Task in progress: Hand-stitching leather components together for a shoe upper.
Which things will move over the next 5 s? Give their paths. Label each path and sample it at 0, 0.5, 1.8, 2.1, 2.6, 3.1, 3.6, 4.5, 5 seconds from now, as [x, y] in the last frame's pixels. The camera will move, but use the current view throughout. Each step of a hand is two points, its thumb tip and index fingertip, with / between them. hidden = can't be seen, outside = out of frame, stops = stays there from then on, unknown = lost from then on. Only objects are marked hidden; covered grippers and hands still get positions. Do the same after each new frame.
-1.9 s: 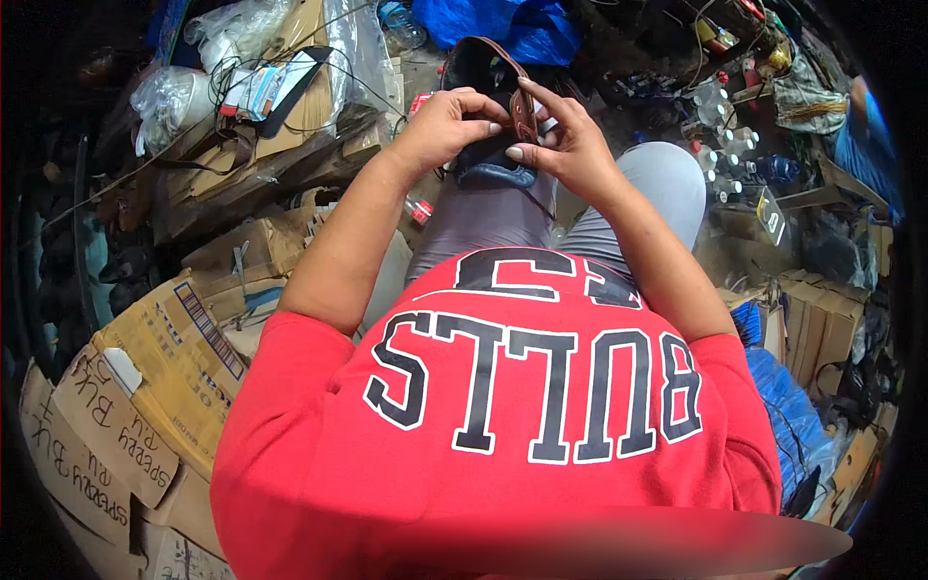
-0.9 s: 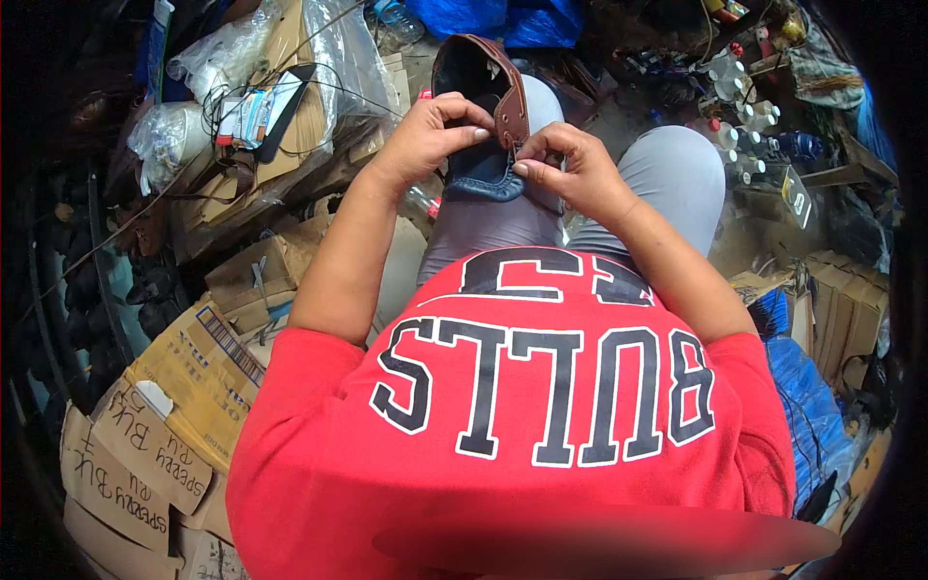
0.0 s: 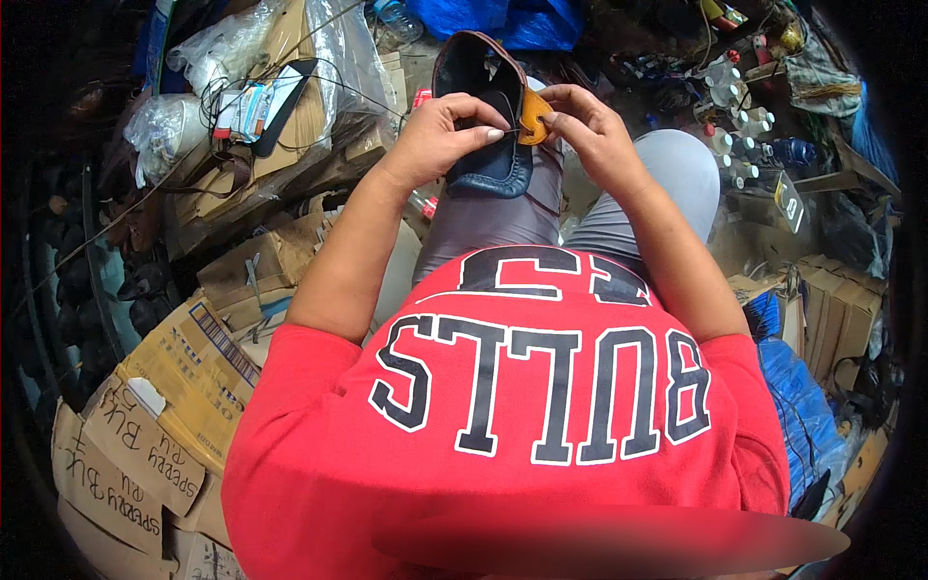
needle with dark thread: [510, 132] [515, 133] [522, 132] [521, 130] [517, 132] [537, 131] [566, 104] [544, 113] [760, 118]
left hand: [496, 137]/[503, 129] [502, 137]/[509, 131] [506, 132]/[514, 127] [504, 130]/[511, 123] [502, 132]/[511, 127] [520, 129]/[518, 119] [546, 107]/[510, 93] [534, 101]/[527, 94] [510, 136]/[504, 115]
right hand: [546, 115]/[538, 101] [555, 118]/[540, 101] [566, 122]/[559, 114] [568, 121]/[559, 115] [565, 119]/[555, 114] [547, 136]/[542, 122] [574, 104]/[569, 104] [553, 112]/[546, 113] [812, 113]/[800, 118]

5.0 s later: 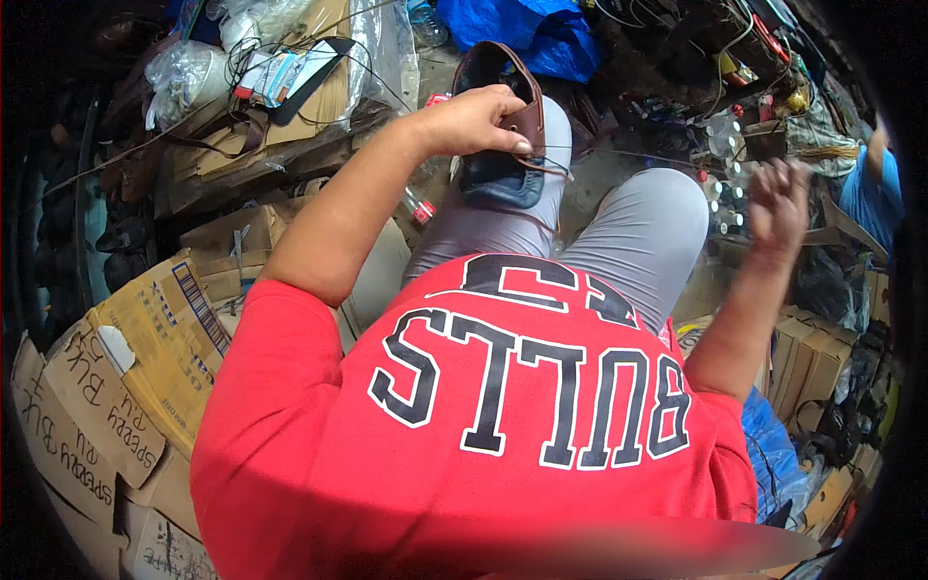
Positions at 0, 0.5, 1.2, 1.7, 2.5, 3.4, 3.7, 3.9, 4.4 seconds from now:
navy and brown leather shoe upper: [502, 125] [501, 130] [498, 127] [524, 137] [528, 140] [536, 145] [536, 145] [532, 145] [524, 138]
needle with dark thread: [754, 168] [572, 144] [540, 152] [574, 164] [580, 159] [567, 162] [565, 164] [563, 166] hidden
left hand: [523, 150]/[519, 130] [517, 158]/[514, 136] [500, 157]/[519, 134] [536, 162]/[551, 147] [543, 158]/[558, 148] [548, 158]/[564, 148] [547, 160]/[565, 150] [545, 160]/[562, 149] [536, 153]/[556, 141]
right hand: [803, 168]/[792, 171] [580, 154]/[574, 136] [552, 158]/[546, 149] [579, 174]/[575, 168] [586, 163]/[580, 156] [586, 167]/[569, 158] [584, 171]/[569, 163] [582, 172]/[569, 166] [565, 165]/[565, 161]

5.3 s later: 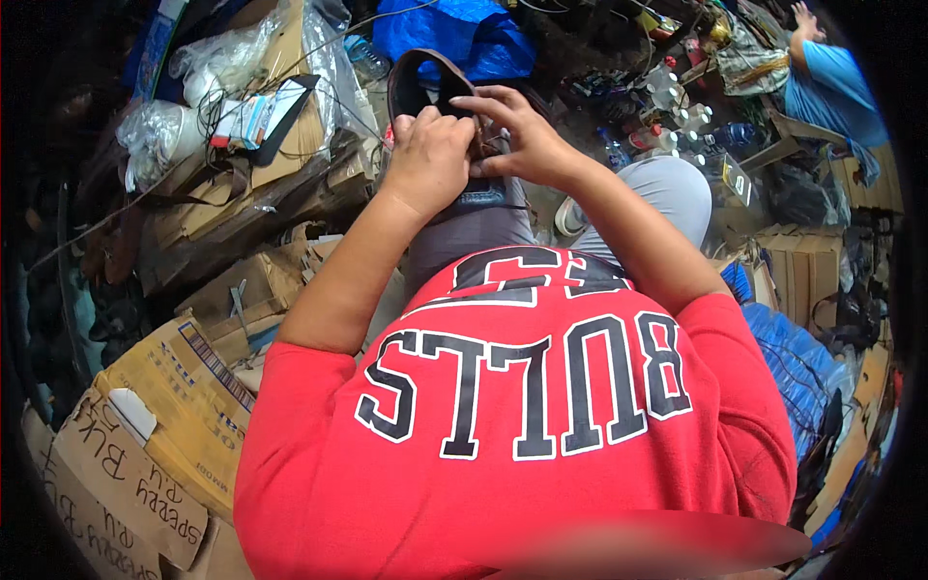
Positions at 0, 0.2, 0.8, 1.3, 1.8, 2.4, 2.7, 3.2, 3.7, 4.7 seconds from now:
navy and brown leather shoe upper: [447, 130] [448, 138] [514, 120] [605, 177] [557, 103] [486, 99] [472, 119] [446, 122] [422, 133] [434, 123]
needle with dark thread: hidden hidden [520, 85] [343, 17] hidden hidden hidden hidden [587, 84] [486, 118]
left hand: [461, 150]/[464, 144] [442, 162]/[445, 154] [496, 89]/[494, 77] outside unknown
right hand: [480, 171]/[459, 101] [478, 164]/[451, 108] [532, 127]/[523, 65] [638, 206]/[628, 159] [582, 138]/[592, 95] [499, 130]/[503, 79] [538, 124]/[537, 106] [526, 150]/[528, 142] [615, 70]/[610, 66] [513, 125]/[499, 116]

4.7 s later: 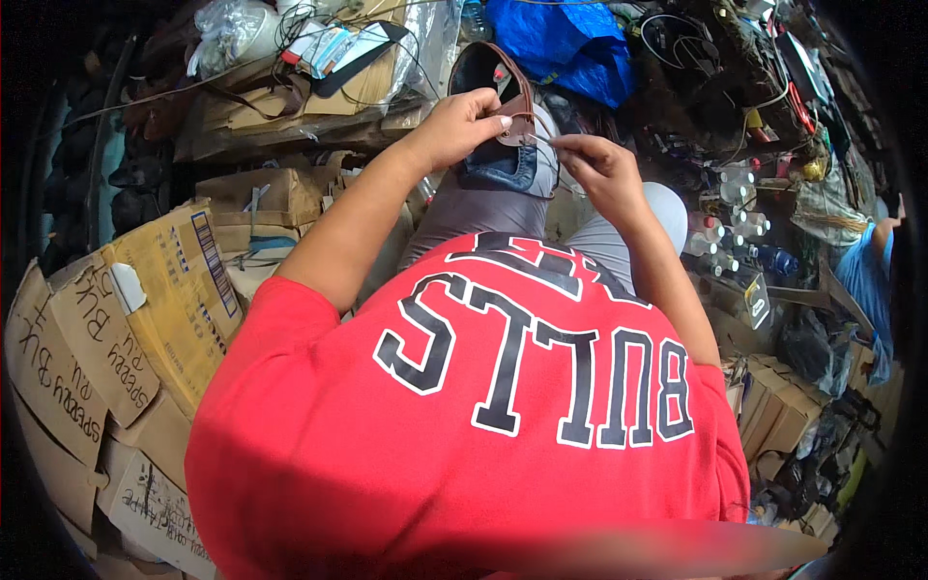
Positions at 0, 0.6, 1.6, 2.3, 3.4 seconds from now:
navy and brown leather shoe upper: [496, 120] [495, 122] [566, 130] [599, 264] [599, 264]
needle with dark thread: [545, 139] [539, 144] [554, 111] [643, 202] [735, 247]
left hand: [505, 124]/[491, 127] [495, 140]/[520, 128] [539, 107]/[536, 102] [664, 183]/[671, 174] [719, 247]/[737, 242]
right hand: [567, 158]/[558, 143] [543, 153]/[536, 144] [592, 147]/[609, 116] [660, 212]/[671, 172] [739, 275]/[736, 263]

